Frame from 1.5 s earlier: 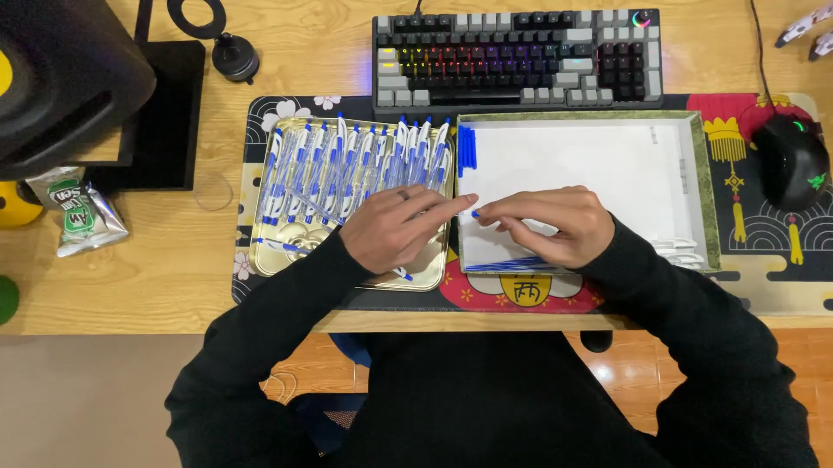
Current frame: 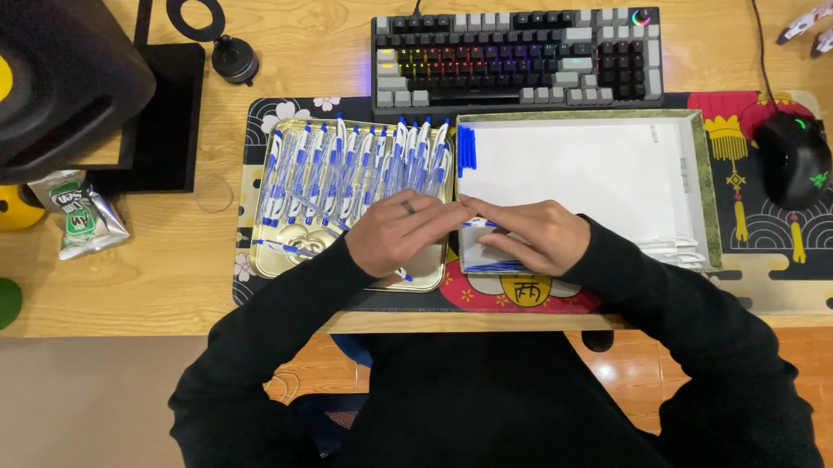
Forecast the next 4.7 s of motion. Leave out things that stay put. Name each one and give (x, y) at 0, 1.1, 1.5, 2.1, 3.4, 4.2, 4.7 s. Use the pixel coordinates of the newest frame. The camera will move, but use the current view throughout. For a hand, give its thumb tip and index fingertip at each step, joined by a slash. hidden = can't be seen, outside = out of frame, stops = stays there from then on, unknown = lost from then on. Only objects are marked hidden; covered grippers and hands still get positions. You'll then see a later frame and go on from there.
blue and white retractable pen: (452, 222) (445, 225) (446, 226) (447, 201) (377, 163) (383, 157) hidden
clear pen barrel with white clip: hidden hidden hidden hidden hidden (631, 250) (611, 230)
left hand: (451, 226)/(478, 211) (449, 235)/(471, 226) (453, 235)/(469, 220) (448, 207)/(457, 188) (381, 156)/(376, 146) (390, 167)/(390, 145) (392, 165)/(390, 144)
right hand: (485, 238)/(467, 202) (493, 233)/(479, 229) (486, 236)/(478, 228) (493, 217)/(485, 203) (584, 263)/(568, 243) (595, 253)/(588, 246) (592, 240)/(588, 235)

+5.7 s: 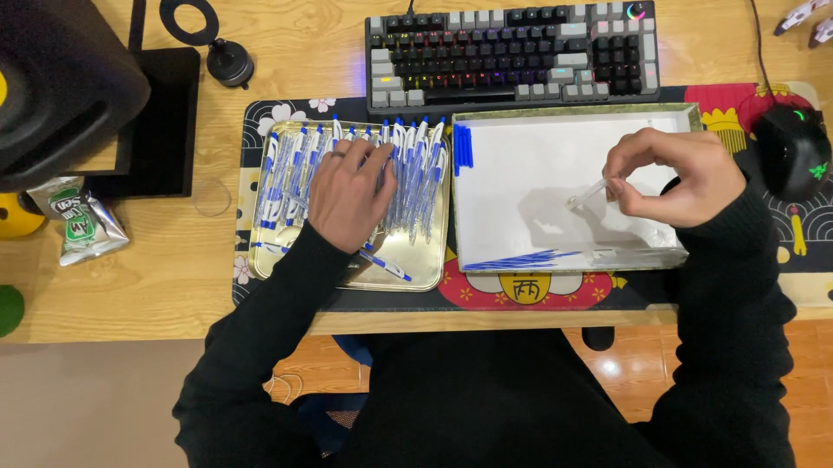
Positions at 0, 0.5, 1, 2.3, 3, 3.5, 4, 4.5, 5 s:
clear pen barrel with white clip: (595, 191) (590, 185) (570, 191) (472, 226) (470, 201) (468, 206) (467, 206) (465, 203) (470, 199)
left hand: (388, 164)/(388, 148) (387, 165)/(387, 147) (389, 166)/(391, 150) (454, 231)/(470, 215) (434, 200)/(449, 188) (433, 202)/(450, 189) (431, 199)/(450, 191) (431, 198)/(448, 188) (438, 206)/(452, 190)
right hand: (607, 186)/(612, 175) (608, 177)/(609, 164) (572, 195)/(566, 183) (505, 238)/(486, 229) (636, 144)/(643, 117) (655, 151)/(648, 134) (653, 145)/(651, 144) (627, 141)/(623, 137) (547, 191)/(533, 184)

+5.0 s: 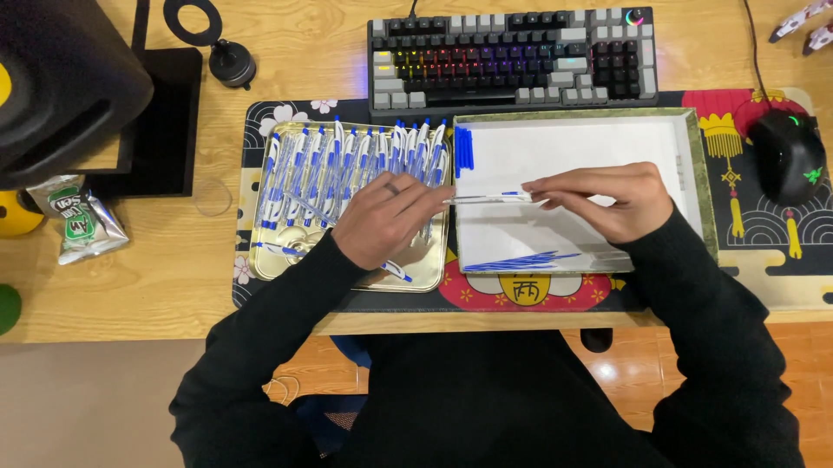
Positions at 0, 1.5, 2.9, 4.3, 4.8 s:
clear pen barrel with white clip: (471, 199) (477, 214) (452, 174) (458, 185) (460, 186)
thin blue ink refill: hidden hidden (568, 181) (592, 177) (599, 179)
left hand: (440, 206)/(453, 190) (443, 216)/(461, 199) (429, 187)/(427, 180) (435, 192)/(433, 188) (435, 193)/(435, 187)
right hand: (548, 192)/(534, 185) (530, 232)/(521, 202) (565, 185)/(569, 171) (596, 176)/(588, 167) (604, 180)/(595, 168)

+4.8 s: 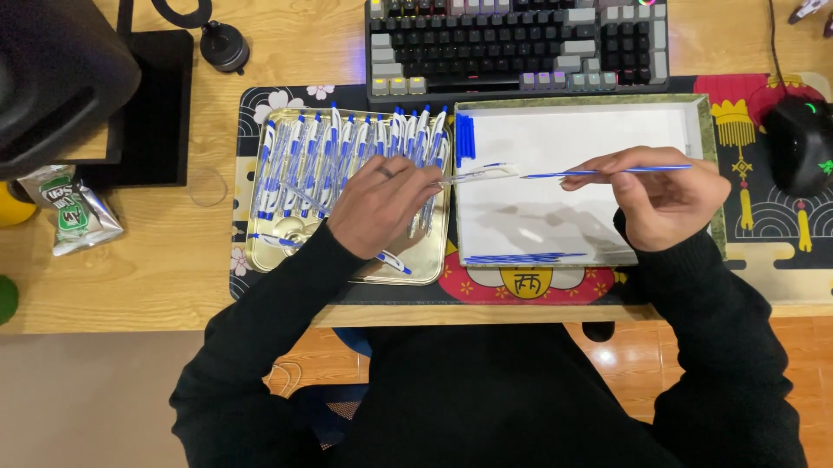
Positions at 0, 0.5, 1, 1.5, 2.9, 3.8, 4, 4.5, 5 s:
clear pen barrel with white clip: (461, 177) (459, 180) (466, 191) (467, 192) (469, 193) (468, 193) (467, 194) (468, 192) (461, 179)
thin blue ink refill: (605, 172) (594, 175) (539, 196) (462, 192) hidden hidden hidden hidden hidden
blue pen plunger: hidden hidden hidden (467, 139) (499, 142) (514, 168) (514, 168) (526, 164) (542, 159)
left hand: (434, 184)/(434, 178) (434, 185)/(434, 178) (441, 197)/(450, 184) (440, 198)/(451, 183) (440, 198)/(451, 182) (440, 198)/(451, 184) (441, 199)/(450, 185) (439, 197)/(448, 184) (432, 189)/(439, 176)
right hand: (611, 173)/(602, 160) (596, 177)/(584, 166) (546, 197)/(531, 191) (486, 202)/(464, 170) (501, 187)/(487, 172) (509, 171)/(507, 169) (508, 171)/(509, 168) (525, 182)/(523, 180) (533, 162)/(526, 152)

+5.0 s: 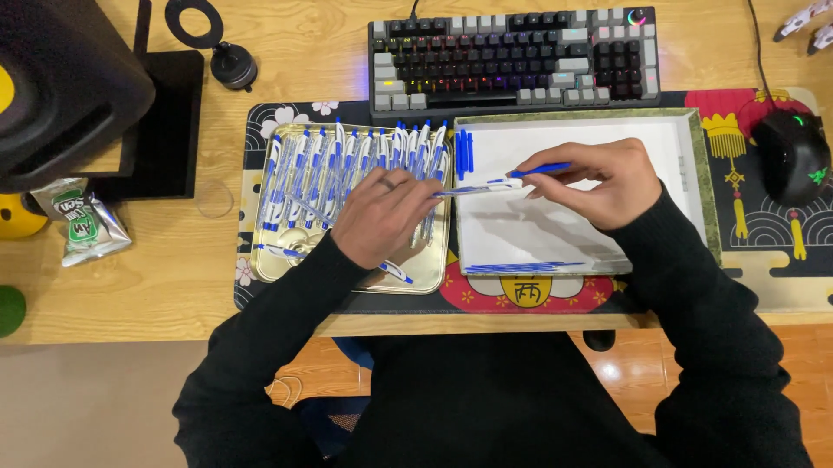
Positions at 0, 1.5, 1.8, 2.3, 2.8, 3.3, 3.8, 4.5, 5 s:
clear pen barrel with white clip: (462, 190) (459, 185) (457, 188) (458, 189) (460, 206) (464, 209) (468, 214) (479, 212) (479, 196)
blue pen plunger: (540, 170) (545, 170) (535, 177) (534, 181) (529, 220) (515, 217) (524, 215) (535, 211) (532, 191)
left hand: (434, 200)/(440, 188) (431, 198)/(437, 186) (430, 198)/(436, 186) (433, 196)/(442, 185) (435, 200)/(447, 190) (436, 206)/(441, 199) (440, 209)/(448, 195) (447, 215)/(458, 200) (442, 207)/(451, 189)
right hand: (531, 173)/(524, 164) (527, 181)/(521, 171) (521, 181)/(510, 170) (521, 191)/(506, 177) (543, 229)/(491, 205) (528, 218)/(488, 209) (514, 229)/(487, 214) (490, 221)/(475, 213) (505, 198)/(497, 186)

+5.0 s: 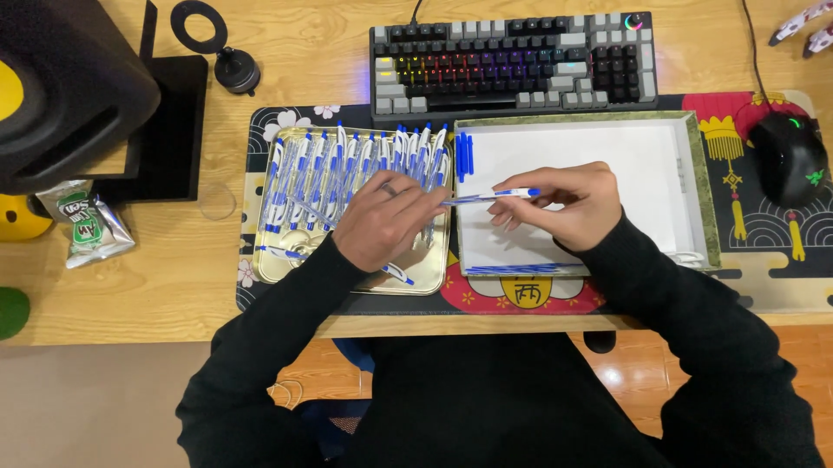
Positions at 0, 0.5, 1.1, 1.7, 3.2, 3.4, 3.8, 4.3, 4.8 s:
clear pen barrel with white clip: (479, 198) (459, 177) (431, 171) stops
blue pen plunger: (531, 192) (513, 160) (447, 128) hidden hidden hidden hidden hidden hidden
left hand: (443, 209)/(452, 191) (425, 193)/(434, 159) (406, 193)/(419, 172) (508, 295)/(498, 248) (484, 278)/(498, 273) (480, 276)/(495, 273) (511, 292)/(510, 269) (490, 227)/(497, 218) (492, 237)/(494, 231)
right hand: (504, 199)/(496, 188) (523, 170)/(513, 154) (580, 272)/(552, 230) (625, 283)/(615, 238) (688, 177)/(691, 181) (692, 180)/(688, 187) (646, 170)/(659, 171) (530, 191)/(529, 188) (581, 217)/(570, 210)

